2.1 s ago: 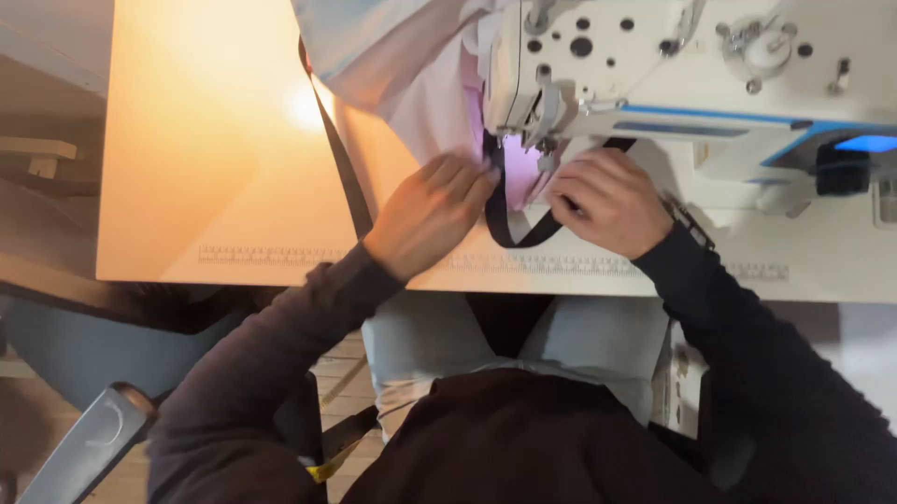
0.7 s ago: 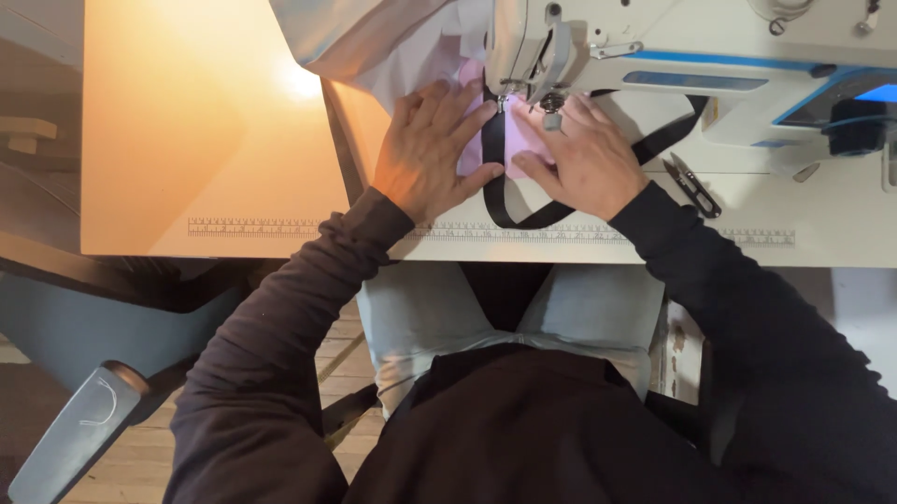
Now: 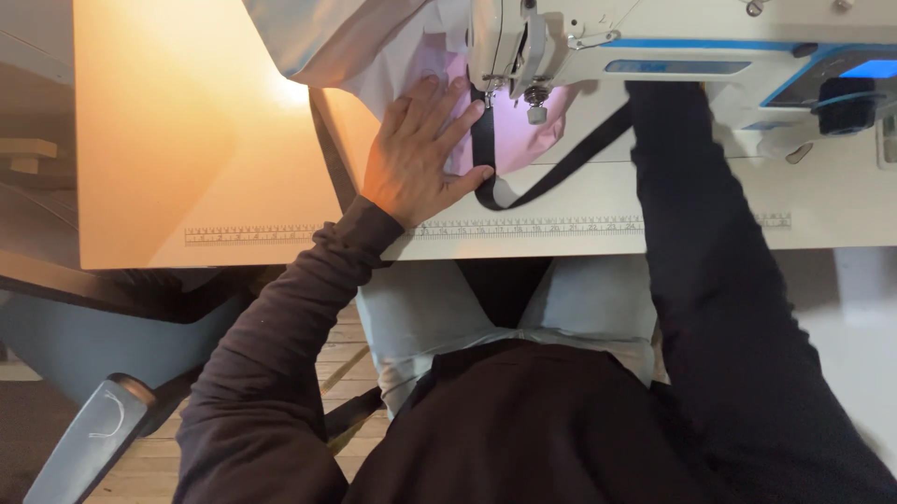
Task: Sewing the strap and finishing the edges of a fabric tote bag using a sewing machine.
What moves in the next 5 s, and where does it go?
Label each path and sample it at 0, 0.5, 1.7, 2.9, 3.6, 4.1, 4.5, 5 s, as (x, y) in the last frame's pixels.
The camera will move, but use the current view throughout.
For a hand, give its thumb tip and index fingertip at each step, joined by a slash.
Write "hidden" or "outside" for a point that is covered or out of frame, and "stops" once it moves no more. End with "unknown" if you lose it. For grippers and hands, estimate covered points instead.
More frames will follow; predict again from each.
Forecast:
pink, white and blue tote bag with black straps: (399, 56) (398, 52) (394, 37) (391, 23) (393, 31) (394, 34) (393, 44) (394, 54)
left hand: (486, 170)/(475, 103) (490, 171)/(477, 103) (495, 199)/(482, 104) (494, 210)/(474, 91) (495, 204)/(473, 86) (495, 205)/(473, 85) stops
right hand: (618, 61)/(627, 48) (550, 152)/(550, 139) (502, 236)/(497, 185) (511, 254)/(498, 191) (735, 192)/(790, 145) (721, 189)/(786, 143) (714, 193)/(768, 141) (708, 193)/(750, 160)

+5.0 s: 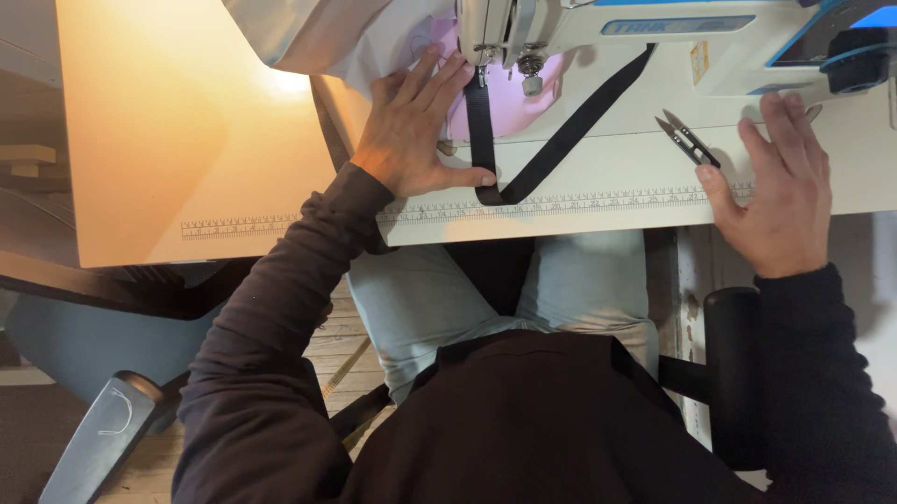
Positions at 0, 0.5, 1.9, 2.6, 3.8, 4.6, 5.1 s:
pink, white and blue tote bag with black straps: (385, 45) (389, 36) (382, 47) (363, 68) (356, 76) (350, 60) (345, 64)
left hand: (488, 184)/(460, 68) (485, 185)/(458, 76) (470, 134)/(461, 100) (484, 158)/(455, 95) (476, 152)/(450, 83) stops
right hand: (704, 167)/(744, 130) (656, 170)/(692, 128) (499, 203)/(510, 124) (496, 196)/(508, 120) (507, 196)/(517, 113) (719, 203)/(758, 156) (718, 193)/(756, 146)

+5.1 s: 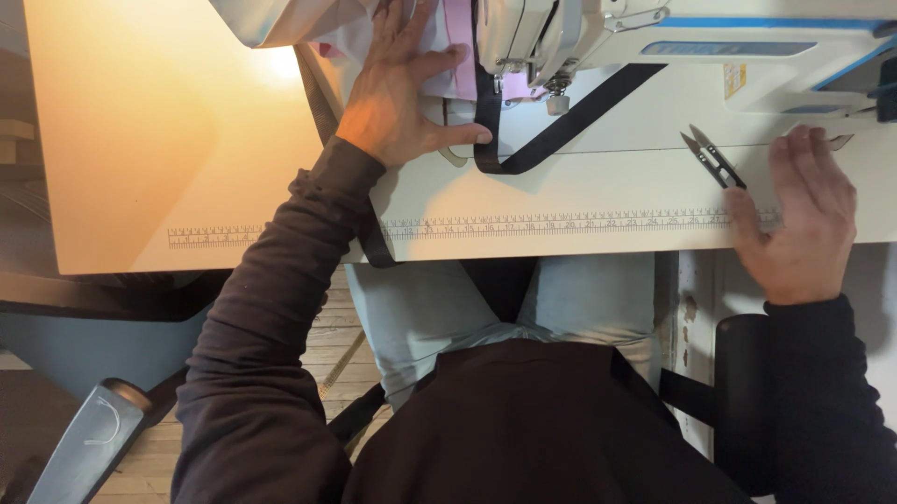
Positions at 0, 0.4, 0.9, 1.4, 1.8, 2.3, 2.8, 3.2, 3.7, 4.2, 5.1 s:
pink, white and blue tote bag with black straps: (339, 22) (346, 27) (346, 14) (327, 20) (326, 20) (354, 19) (337, 27) (284, 15) (247, 57) (252, 92) (253, 101)
left hand: (480, 136)/(458, 54) (482, 130)/(458, 50) (455, 81)/(460, 31) (441, 101)/(446, 38) (475, 90)/(436, 24) outside outside outside (481, 127)/(437, 51) (462, 106)/(457, 41) (465, 103)/(451, 36)
right hand: (733, 193)/(781, 146) (734, 197)/(782, 157) (518, 235)/(518, 173) (548, 140)/(542, 127) (548, 22)/(549, 23) (526, 15)/outside outside (517, 3)/outside (522, 3)/outside (519, 53)/(542, 46) (540, 44)/(550, 39)

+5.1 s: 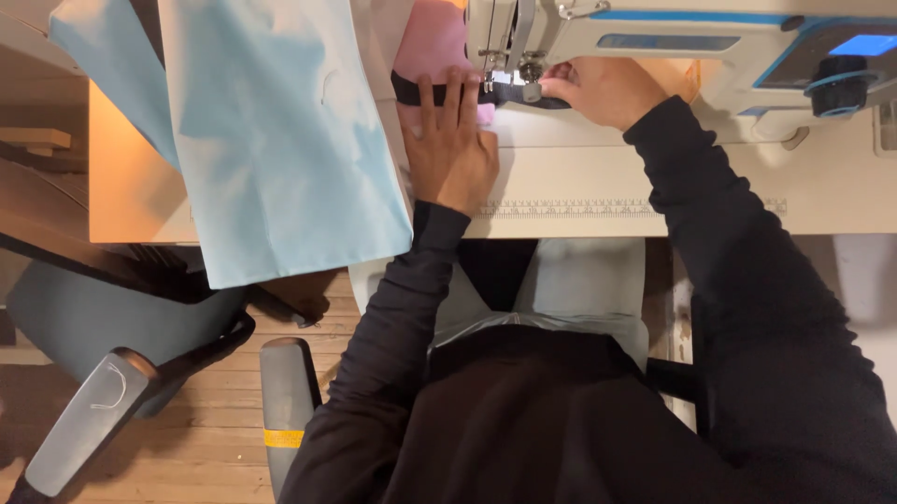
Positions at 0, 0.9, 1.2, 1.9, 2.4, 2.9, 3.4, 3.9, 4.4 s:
pink, white and blue tote bag with black straps: (287, 126) (289, 107) (291, 109) (287, 114) (284, 115) (286, 108) stops
left hand: (481, 132)/(470, 72) (494, 131)/(484, 73) (498, 131)/(487, 73) (498, 133)/(485, 75) (496, 136)/(486, 75) (497, 123)/(485, 71) (496, 126)/(487, 68) (498, 125)/(491, 63) (498, 117)/(489, 60)
right hand: (547, 83)/(556, 80) (762, 198)/(797, 173) (742, 195)/(785, 167) (726, 199)/(769, 170) (717, 198)/(776, 160) (719, 200)/(785, 159) (718, 193)/(763, 152) (719, 190)/(787, 155) (714, 200)/(767, 160)

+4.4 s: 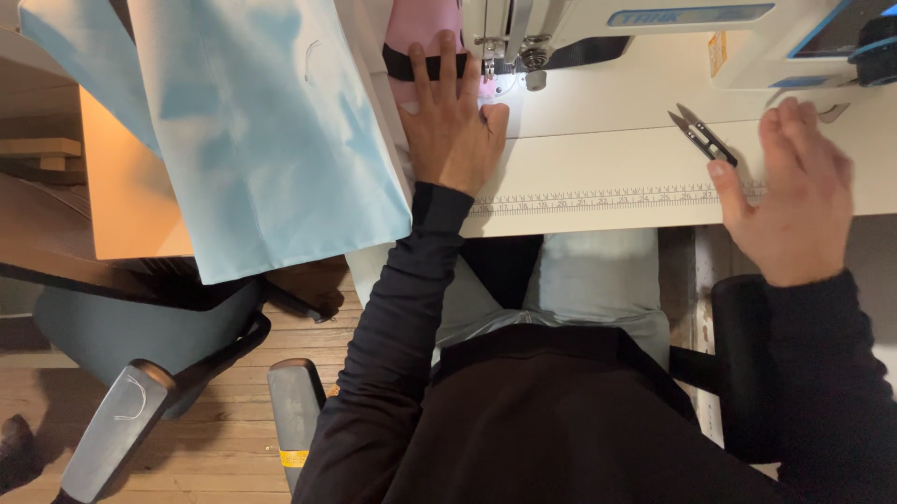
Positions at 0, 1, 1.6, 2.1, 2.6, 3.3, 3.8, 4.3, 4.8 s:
pink, white and blue tote bag with black straps: (269, 115) (266, 116) (265, 111) (271, 101) (272, 100) (240, 109) (233, 111) (234, 81) (227, 52)
black thread snips: (704, 136) (704, 136) (704, 136) (704, 136) (704, 136) (649, 94) (495, 78) (631, 52) outside
left hand: (486, 107)/(470, 48) (486, 107)/(470, 46) (485, 111)/(474, 46) (483, 109)/(472, 45) (478, 121)/(470, 58) (482, 101)/(467, 94) (476, 87)/(465, 94) (477, 81)/(463, 78) outside/(459, 1)
right hand: (721, 169)/(775, 121) (729, 163)/(796, 110) (723, 153)/(778, 109) unknown

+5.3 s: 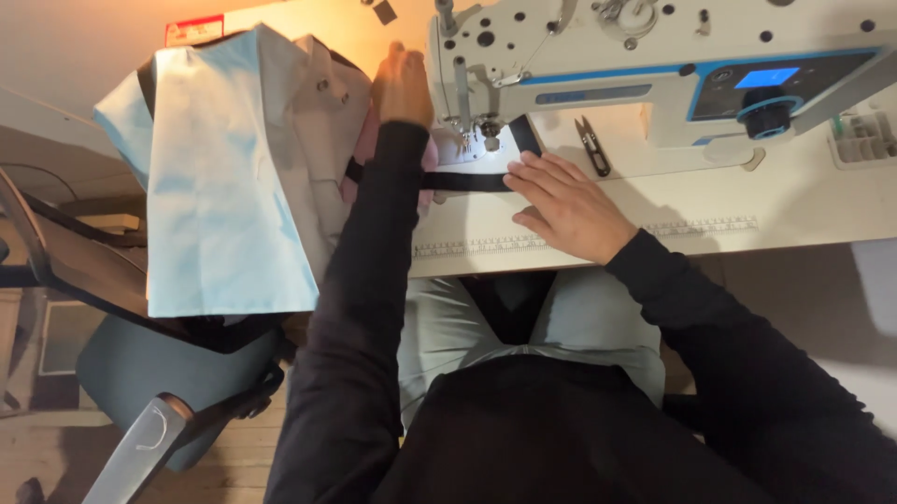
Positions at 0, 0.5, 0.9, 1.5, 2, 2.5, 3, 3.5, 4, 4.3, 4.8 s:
pink, white and blue tote bag with black straps: (252, 168) (252, 170) (253, 200) (254, 201) (237, 219) (248, 222) (263, 182) (411, 250) (507, 322) (523, 306) (507, 253)
left hand: (412, 67)/(415, 60) (427, 226)/(403, 193) (390, 261)/(385, 255) (436, 172)/(434, 129) (432, 181)/(427, 161) (412, 171)/(377, 189) (387, 54)/(383, 59) (401, 130)/(387, 137) (499, 154)/(467, 183) (506, 172)/(487, 181) (430, 134)/(440, 158)
right hand: (518, 217)/(511, 179) (505, 223)/(498, 195) (513, 201)/(526, 175) (496, 115)/(510, 118) (491, 170)/(496, 157) (484, 180)/(493, 163) (398, 264)/(414, 265) (536, 188)/(543, 182) (609, 197)/(612, 210) (670, 215)/(693, 233) (663, 297)/(661, 290)

